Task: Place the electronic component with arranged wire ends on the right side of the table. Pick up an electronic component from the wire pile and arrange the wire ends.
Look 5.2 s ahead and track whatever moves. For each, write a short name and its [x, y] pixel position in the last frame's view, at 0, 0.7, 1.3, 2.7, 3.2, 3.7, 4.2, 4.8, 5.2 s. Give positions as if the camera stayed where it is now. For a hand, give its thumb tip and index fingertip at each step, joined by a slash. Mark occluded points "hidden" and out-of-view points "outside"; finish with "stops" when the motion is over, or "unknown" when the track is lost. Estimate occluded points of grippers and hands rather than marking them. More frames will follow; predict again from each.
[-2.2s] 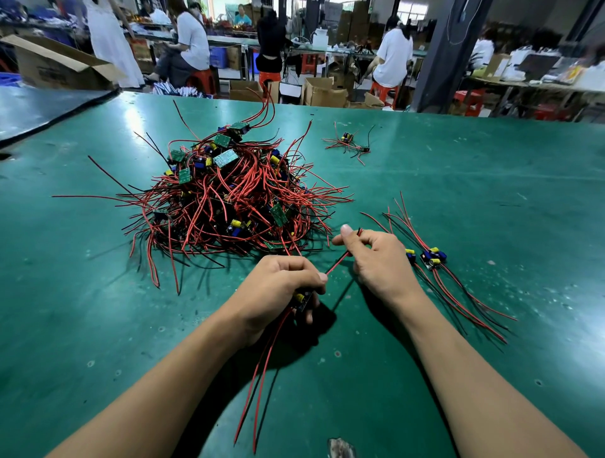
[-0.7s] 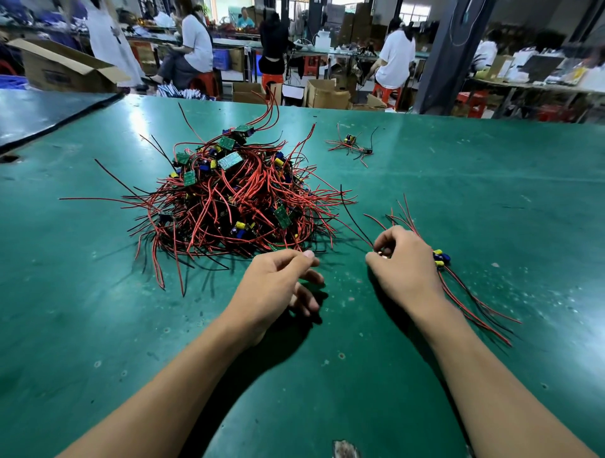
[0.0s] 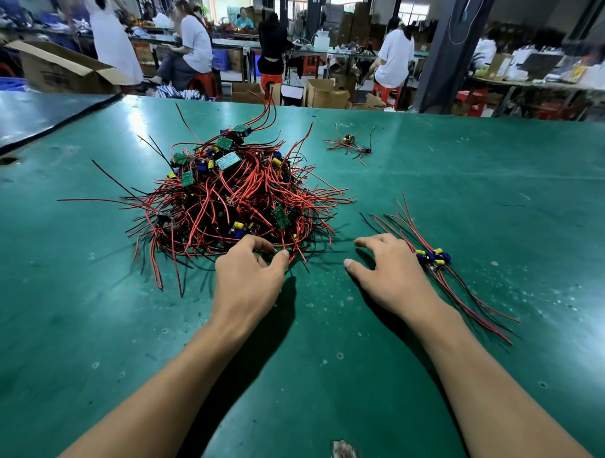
small circuit board with red and black wires: hidden [274, 252] [271, 257] [326, 256] [340, 272] [320, 287] [314, 293] [309, 295] [306, 298]
left hand: [285, 247]/[276, 250] [276, 251]/[276, 242] [286, 254]/[277, 240] [324, 242]/[334, 263] [343, 271]/[360, 281] [329, 261]/[338, 271] [318, 280]/[331, 278] [317, 276]/[319, 286] [317, 269]/[320, 283]
right hand: [346, 259]/[357, 240] [351, 255]/[359, 255] [320, 266]/[326, 265] [321, 222]/[335, 246] [328, 229]/[327, 239] [340, 218]/[328, 247] [307, 258]/[297, 276] [325, 235]/[310, 266] [305, 253]/[302, 281]

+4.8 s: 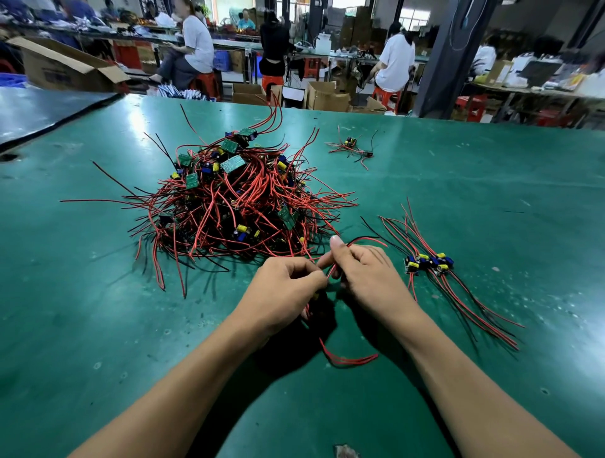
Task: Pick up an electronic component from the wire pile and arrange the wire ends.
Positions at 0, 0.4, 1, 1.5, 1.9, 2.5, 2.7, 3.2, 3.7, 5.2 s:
small circuit board with red and black wires: [314, 297] [311, 300] [310, 305] [306, 295] [313, 299] [310, 309] [311, 295] [305, 245] [338, 245] [320, 303]
left hand: [323, 278]/[324, 288] [322, 271]/[325, 286] [335, 285]/[336, 297] [323, 270]/[328, 283] [335, 282]/[337, 296] [335, 290]/[336, 304] [326, 267]/[330, 275] [299, 225]/[303, 235] [317, 240]/[330, 258] [325, 278]/[328, 286]
right hand: [330, 238]/[315, 268] [311, 255]/[307, 283] [360, 224]/[360, 253] [321, 245]/[305, 257] [364, 216]/[351, 235] [376, 214]/[363, 242] [388, 205]/[343, 238] [302, 256]/[317, 274] [345, 232]/[351, 266] [314, 254]/[313, 286]

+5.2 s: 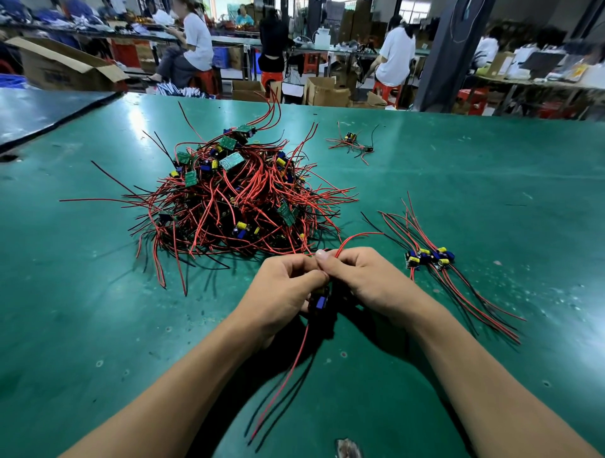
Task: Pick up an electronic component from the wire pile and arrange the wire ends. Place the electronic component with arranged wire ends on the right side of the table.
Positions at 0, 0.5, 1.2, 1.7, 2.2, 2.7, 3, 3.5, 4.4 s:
left hand: [325, 275]/[328, 283] [333, 281]/[330, 287] [328, 285]/[325, 291] [334, 290]/[329, 295] [329, 269]/[331, 283] [338, 278]/[333, 290] [338, 282]/[335, 296] [301, 229]/[340, 268] [293, 240]/[293, 250]
right hand: [314, 251]/[314, 282] [344, 224]/[330, 243] [325, 246]/[312, 266] [345, 230]/[330, 247] [313, 243]/[307, 264] [342, 226]/[333, 248] [358, 217]/[345, 248] [360, 208]/[348, 231] [346, 253]/[346, 242]

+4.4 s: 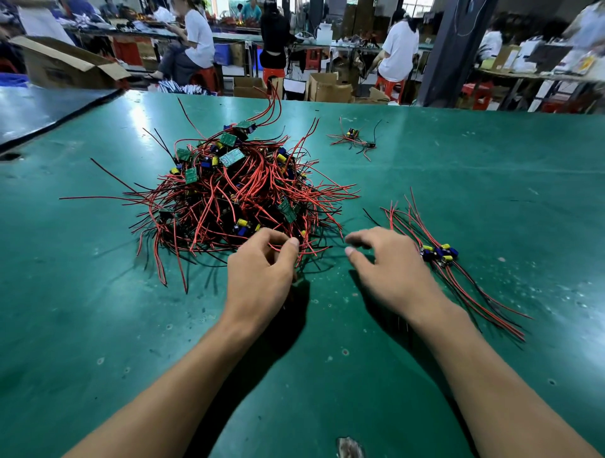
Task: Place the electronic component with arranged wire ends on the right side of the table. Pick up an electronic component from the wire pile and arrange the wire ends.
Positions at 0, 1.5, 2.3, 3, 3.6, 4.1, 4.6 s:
small circuit board with red and black wires: hidden [303, 262] [341, 226] [346, 260] [324, 243] [337, 251] [326, 277]
left hand: [294, 237]/[294, 246] [315, 257]/[323, 265] [320, 248]/[329, 264] [341, 274]/[332, 280] [328, 262]/[321, 264] [333, 282]/[333, 278] [335, 266]/[339, 265]
right hand: [347, 249]/[348, 239] [298, 235]/[283, 230] [345, 235]/[335, 221] [333, 275]/[329, 265] [325, 256]/[321, 233] [344, 225]/[324, 240] [336, 231]/[318, 243]

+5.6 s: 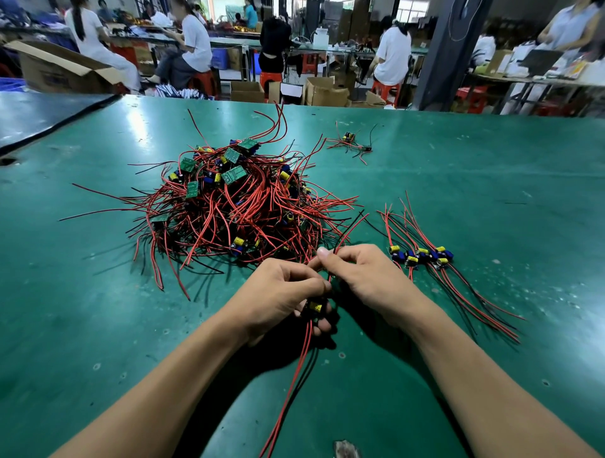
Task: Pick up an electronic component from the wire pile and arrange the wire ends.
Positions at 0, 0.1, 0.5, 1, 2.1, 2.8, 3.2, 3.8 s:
small circuit board with red and black wires: [316, 308] [317, 309] [314, 305] [311, 294] [323, 290] [322, 230] [323, 276] [322, 299]
left hand: [328, 288]/[326, 298] [330, 289]/[330, 299] [330, 287]/[333, 295] [323, 268]/[329, 279] [328, 267]/[335, 269] [316, 253]/[314, 224] [323, 252]/[329, 261] [328, 283]/[332, 282]
right hand: [315, 248]/[308, 272] [323, 240]/[318, 264] [351, 217]/[353, 246] [314, 240]/[300, 262] [363, 205]/[332, 235] [343, 217]/[353, 249] [322, 250]/[336, 272] [317, 242]/[303, 260]

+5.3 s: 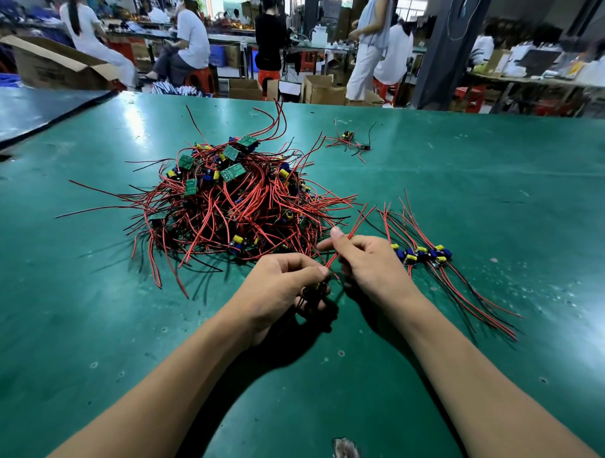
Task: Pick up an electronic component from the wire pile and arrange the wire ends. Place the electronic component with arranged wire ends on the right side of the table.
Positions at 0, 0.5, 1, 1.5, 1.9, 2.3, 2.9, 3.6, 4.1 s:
small circuit board with red and black wires: [315, 293] [319, 292] [327, 282] [330, 270] [397, 250] hidden hidden hidden hidden
left hand: [327, 272]/[327, 280] [332, 273]/[334, 281] [300, 228]/[334, 260] [285, 220]/[322, 233] [312, 262]/[319, 263] [291, 245]/[277, 241] [299, 245]/[302, 245] [326, 250]/[335, 268] unknown
right hand: [332, 224]/[317, 248] [370, 215]/[372, 229] [402, 189]/[341, 228] [315, 273]/[330, 218] [384, 254]/[399, 219] [346, 257]/[347, 254] [334, 250]/[332, 243] [374, 201]/[356, 201] unknown

